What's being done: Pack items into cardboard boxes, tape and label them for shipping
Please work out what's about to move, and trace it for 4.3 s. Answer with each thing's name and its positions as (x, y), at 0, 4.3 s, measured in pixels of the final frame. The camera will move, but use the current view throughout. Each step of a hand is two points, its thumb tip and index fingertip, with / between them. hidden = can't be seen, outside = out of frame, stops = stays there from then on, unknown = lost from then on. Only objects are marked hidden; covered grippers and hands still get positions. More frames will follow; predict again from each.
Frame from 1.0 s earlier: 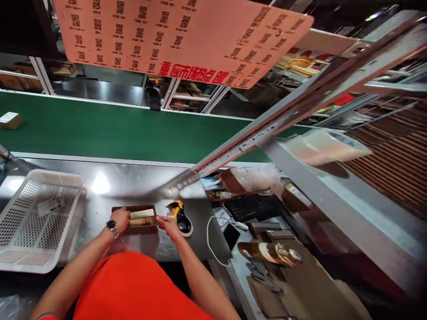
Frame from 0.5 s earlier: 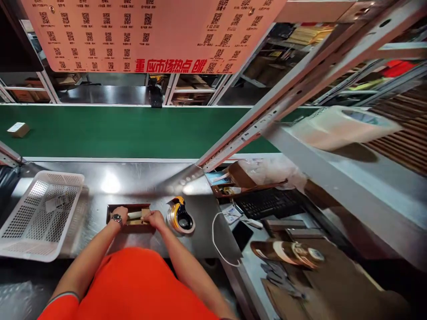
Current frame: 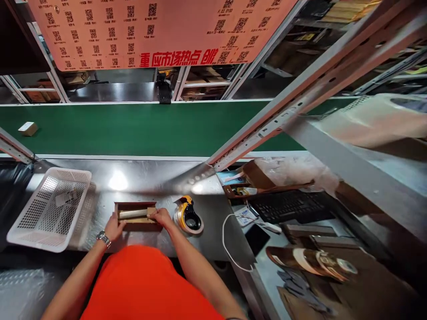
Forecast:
yellow tape dispenser: (189, 216) (142, 219)
left hand: (122, 220)/(117, 212) (127, 210)/(127, 218)
right hand: (146, 215)/(153, 218) (147, 230)/(143, 218)

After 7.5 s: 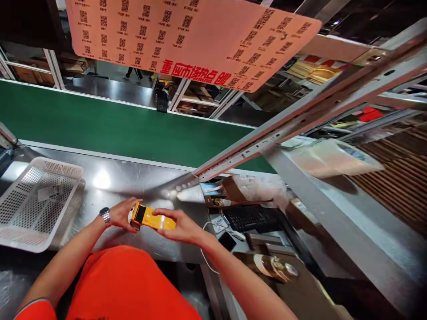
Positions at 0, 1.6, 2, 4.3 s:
small brown cardboard box: (132, 220) (132, 228) (138, 231) hidden
yellow tape dispenser: (151, 219) (148, 230) (154, 232) hidden
left hand: (135, 234)/(143, 202) (115, 235)/(116, 207) (125, 229)/(119, 207) unknown
right hand: (161, 232)/(152, 216) (152, 239)/(146, 232) (155, 238)/(148, 233) unknown

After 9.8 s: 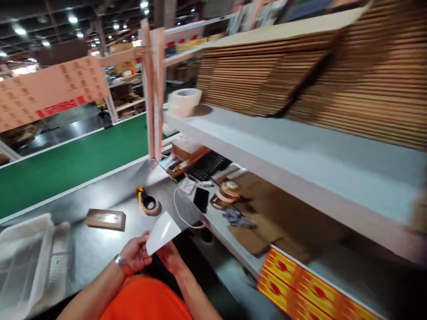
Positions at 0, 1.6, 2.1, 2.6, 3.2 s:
small brown cardboard box: (105, 220) (119, 233) (112, 233) stops
white shipping label: (162, 233) (115, 237) stops
left hand: (150, 235)/(149, 239) (100, 246)/(104, 227) (95, 246)/(96, 224) (105, 232)/(110, 223) (112, 240)/(116, 226)
right hand: (150, 241)/(145, 239) (117, 244)/(119, 247) (114, 242)/(116, 247) stops

